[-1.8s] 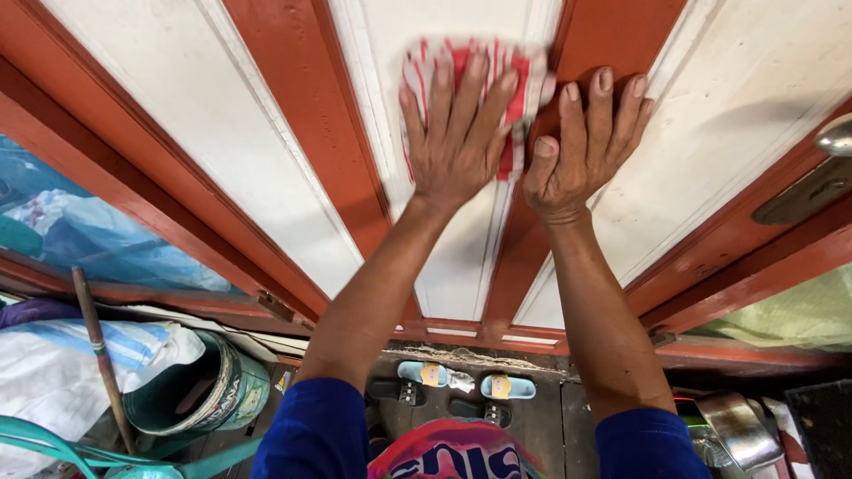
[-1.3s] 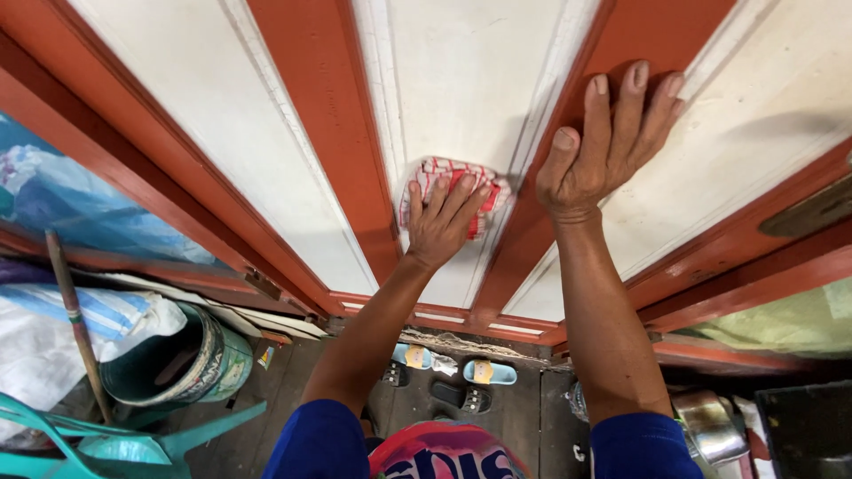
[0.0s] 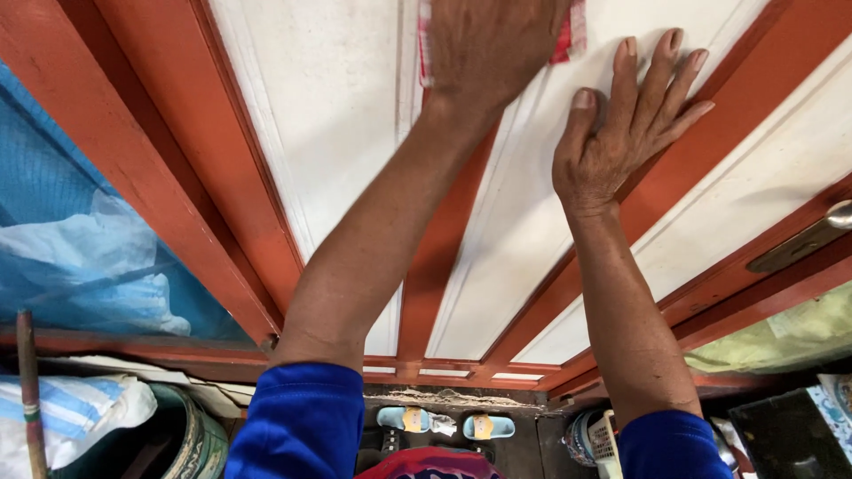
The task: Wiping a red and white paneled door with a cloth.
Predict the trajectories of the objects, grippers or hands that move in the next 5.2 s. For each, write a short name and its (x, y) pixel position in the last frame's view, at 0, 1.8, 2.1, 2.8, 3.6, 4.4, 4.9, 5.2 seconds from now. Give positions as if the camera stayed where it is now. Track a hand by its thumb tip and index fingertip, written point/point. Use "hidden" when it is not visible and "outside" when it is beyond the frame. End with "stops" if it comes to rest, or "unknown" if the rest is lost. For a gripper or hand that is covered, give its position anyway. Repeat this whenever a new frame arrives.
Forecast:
red and white checked cloth: hidden (556, 34) (536, 16) (485, 200) (497, 173) (538, 85) (482, 218) (479, 227)
right hand: (590, 92)/(623, 50) (614, 122)/(641, 77) (615, 125)/(644, 83) (617, 125)/(646, 81) (618, 120)/(647, 78) (627, 126)/(658, 85) (627, 122)/(662, 81) (622, 119)/(651, 80)

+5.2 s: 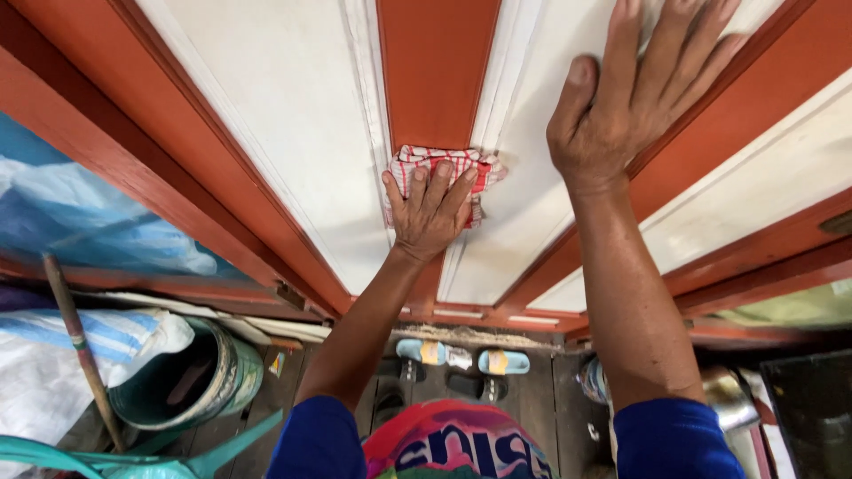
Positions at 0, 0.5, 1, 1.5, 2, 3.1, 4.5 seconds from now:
red and white checked cloth: (442, 188) outside (467, 20) (438, 180) (441, 137) (461, 77) (464, 85)
left hand: (463, 187)/(473, 170) outside (495, 44)/outside (460, 182)/(468, 163) (474, 143)/(476, 109) (482, 84)/(505, 33) (500, 98)/(506, 51)
right hand: (589, 58)/(621, 5) (573, 64)/(603, 6) (584, 72)/(623, 14) (593, 59)/(630, 1) (573, 60)/(605, 3) (589, 87)/(621, 37) (588, 68)/(623, 14)

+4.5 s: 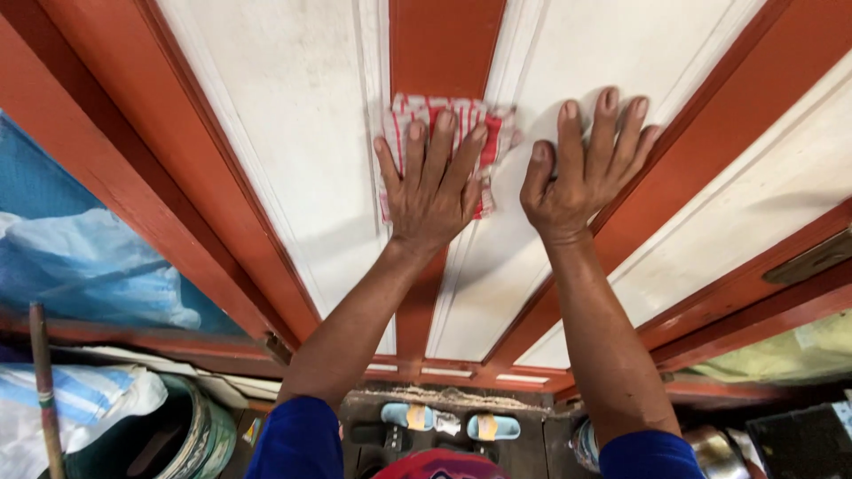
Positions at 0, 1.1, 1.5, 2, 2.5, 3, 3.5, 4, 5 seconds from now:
red and white checked cloth: (445, 154) (459, 109) (442, 190) (431, 260) (439, 212) (467, 71) (502, 18) (474, 142) (462, 230)
left hand: (475, 165)/(478, 129) (484, 114)/(495, 67) (464, 198)/(480, 178) (456, 263)/(457, 252) (464, 220)/(467, 196) (507, 91)/(511, 34) (561, 18)/outside (506, 156)/(512, 116) (489, 236)/(496, 217)
right hand: (546, 143)/(568, 105) (558, 153)/(581, 113) (571, 154)/(598, 113) (576, 156)/(598, 120) (565, 146)/(591, 105) (564, 143)/(587, 105) (581, 142)/(599, 107) (579, 160)/(597, 111) (582, 141)/(623, 103)

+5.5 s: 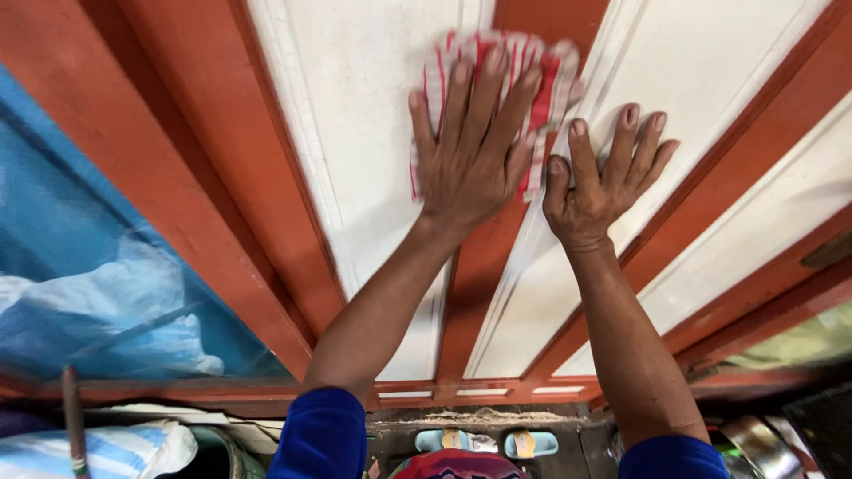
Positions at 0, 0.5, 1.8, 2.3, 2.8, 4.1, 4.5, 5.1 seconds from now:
red and white checked cloth: (490, 110) hidden (446, 267) (477, 182) (510, 73) (458, 287) (470, 217) (493, 94)
right hand: (558, 159)/(569, 123) (558, 164)/(571, 130) (545, 164)/(537, 128) (552, 190)/(554, 158) (555, 197)/(560, 168) (567, 190)/(573, 161) (545, 216)/(568, 163) (545, 218)/(567, 171)

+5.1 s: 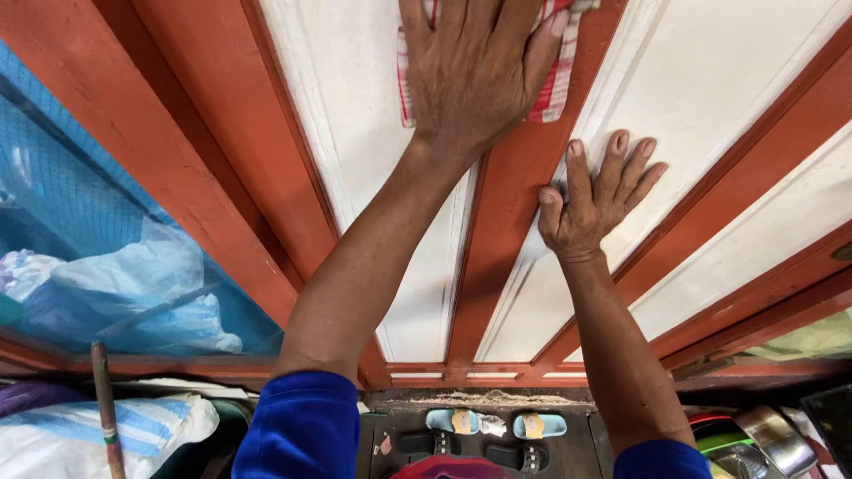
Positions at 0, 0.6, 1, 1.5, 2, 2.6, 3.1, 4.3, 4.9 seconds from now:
red and white checked cloth: (489, 51) (487, 144) (465, 230) (448, 224) (444, 101) (457, 46) (457, 174) (453, 102) (467, 68)
left hand: (558, 18)/outside (516, 167)/(520, 126) (491, 238)/(492, 214) (478, 232)/(471, 202) (479, 108)/(473, 59) (509, 31)/outside (483, 182)/(480, 147) (494, 110)/(483, 60) (510, 67)/(505, 7)
right hand: (549, 188)/(574, 137) (562, 185)/(592, 136) (564, 183)/(600, 131) (530, 188)/(585, 135) (531, 179)/(577, 127) (540, 182)/(584, 131) (560, 174)/(598, 136) (544, 180)/(583, 140) (553, 183)/(594, 144)

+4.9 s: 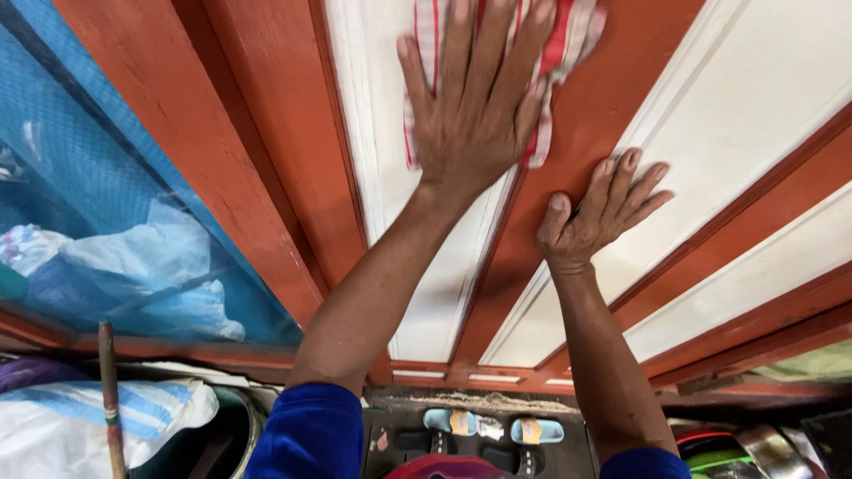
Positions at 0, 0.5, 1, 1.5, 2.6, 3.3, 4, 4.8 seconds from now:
red and white checked cloth: (490, 73) (466, 214) (453, 248) (479, 137) (468, 190) (454, 238) (476, 104) (504, 138)
left hand: (532, 75)/(534, 15) (488, 219)/(496, 197) (478, 249)/(478, 229) (517, 148)/(516, 103) (496, 205)/(499, 171) (481, 241)/(477, 220) (524, 115)/(512, 60) (536, 150)/(545, 102)
right hand: (564, 194)/(607, 158) (576, 196)/(625, 160) (558, 196)/(623, 158) (543, 194)/(618, 157) (552, 204)/(629, 165) (551, 186)/(628, 149) (545, 185)/(604, 147) (581, 190)/(618, 151)

